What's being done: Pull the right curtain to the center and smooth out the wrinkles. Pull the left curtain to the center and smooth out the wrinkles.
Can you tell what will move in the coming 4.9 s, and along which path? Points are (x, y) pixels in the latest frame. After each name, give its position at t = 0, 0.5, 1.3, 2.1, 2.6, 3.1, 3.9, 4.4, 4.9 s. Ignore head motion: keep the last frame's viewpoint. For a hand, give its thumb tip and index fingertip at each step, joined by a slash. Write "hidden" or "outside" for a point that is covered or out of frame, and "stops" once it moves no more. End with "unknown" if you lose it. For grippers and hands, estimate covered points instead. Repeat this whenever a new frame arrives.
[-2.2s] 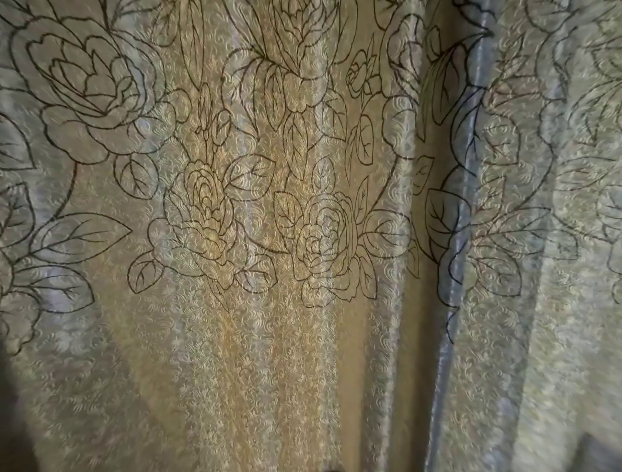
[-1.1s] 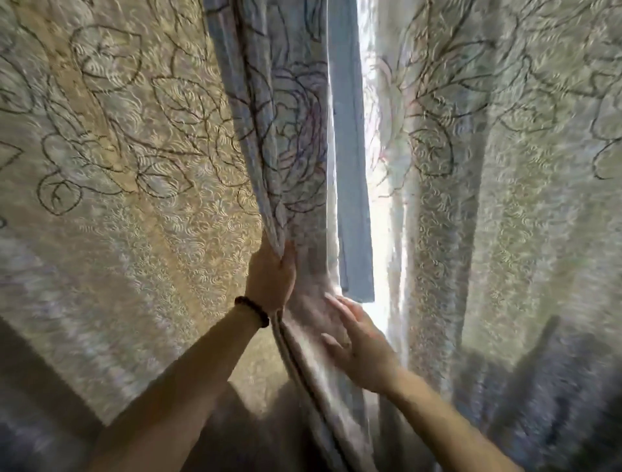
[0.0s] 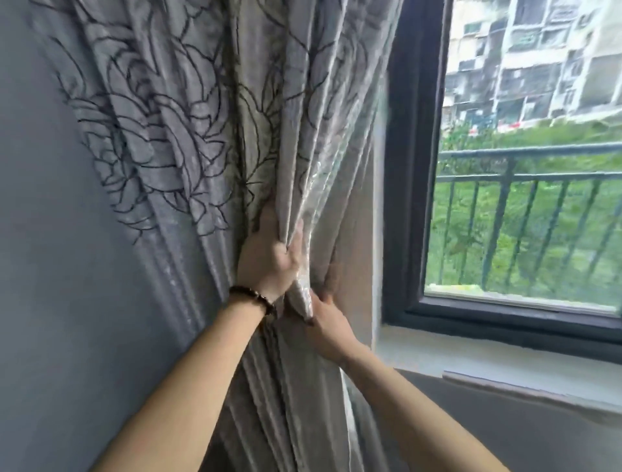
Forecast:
silver floral curtain: (248, 204) (224, 207) (139, 199) (130, 193) (139, 191) (152, 204) (279, 288) (503, 389) hidden
left hand: (300, 217)/(271, 238) (270, 244)/(218, 201) (143, 243)/(126, 205) (159, 240)/(147, 205) (140, 224)/(130, 188) (150, 260)/(137, 229) (351, 349)/(329, 335) outside outside
right hand: (291, 316)/(294, 278) (284, 208)/(313, 171) (128, 134)/(116, 91) (75, 119)/(141, 64) (118, 118)/(86, 65) (169, 164)/(180, 129) (468, 416)/(491, 374) outside outside

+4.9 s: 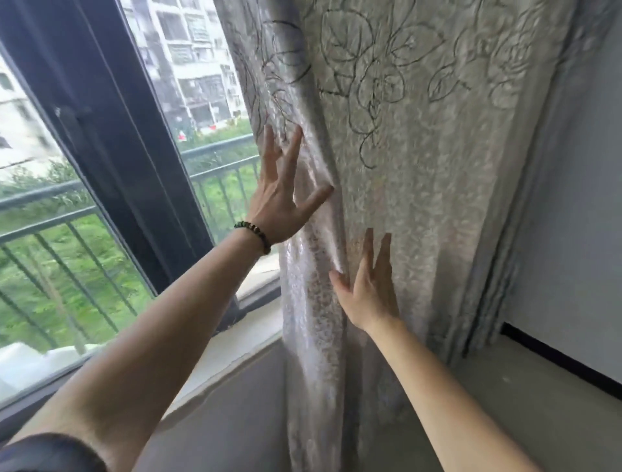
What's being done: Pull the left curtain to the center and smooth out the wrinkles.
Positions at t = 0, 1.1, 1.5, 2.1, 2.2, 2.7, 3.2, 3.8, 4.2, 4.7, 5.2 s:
silver floral curtain: (398, 204) (515, 117) (554, 96) (567, 87) (577, 84) (589, 74) (585, 53) (595, 55) (590, 64) (571, 88) (545, 119)
left hand: (329, 186)/(295, 128) (506, 88)/(527, 48) (542, 80)/(560, 47) (566, 64)/(578, 36) (573, 61)/(585, 34) (583, 60)/(592, 37) outside (616, 40)/(613, 16) (600, 55)/(599, 33) (553, 128)/(554, 116) (553, 168)/(541, 166)
right hand: (329, 270)/(372, 227) (496, 164)/(526, 128) (536, 149)/(557, 108) (556, 124)/(574, 89) (561, 120)/(579, 88) (555, 123)/(575, 99) (557, 99)/(595, 60) (569, 99)/(595, 72) (567, 120)/(585, 96) (573, 150)/(578, 131) (597, 191)/(590, 186)

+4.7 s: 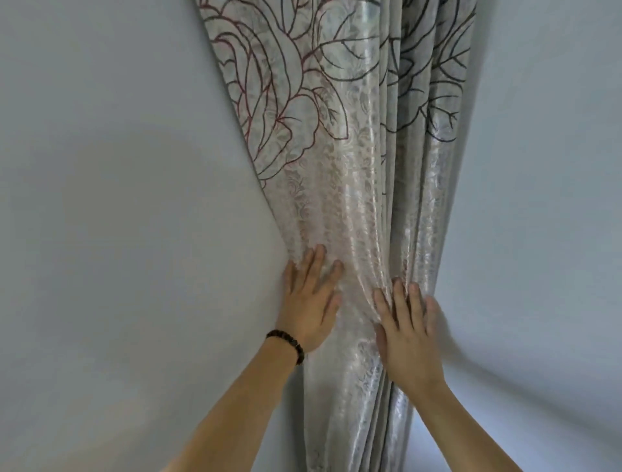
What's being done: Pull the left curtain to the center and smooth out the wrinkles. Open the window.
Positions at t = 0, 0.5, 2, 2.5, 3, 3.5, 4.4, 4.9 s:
silver floral curtain: (355, 209) (299, 294) hidden hidden hidden hidden hidden hidden
left hand: (336, 291)/(337, 261) outside/(276, 471) unknown
right hand: (382, 325)/(383, 288) outside/(410, 449) unknown

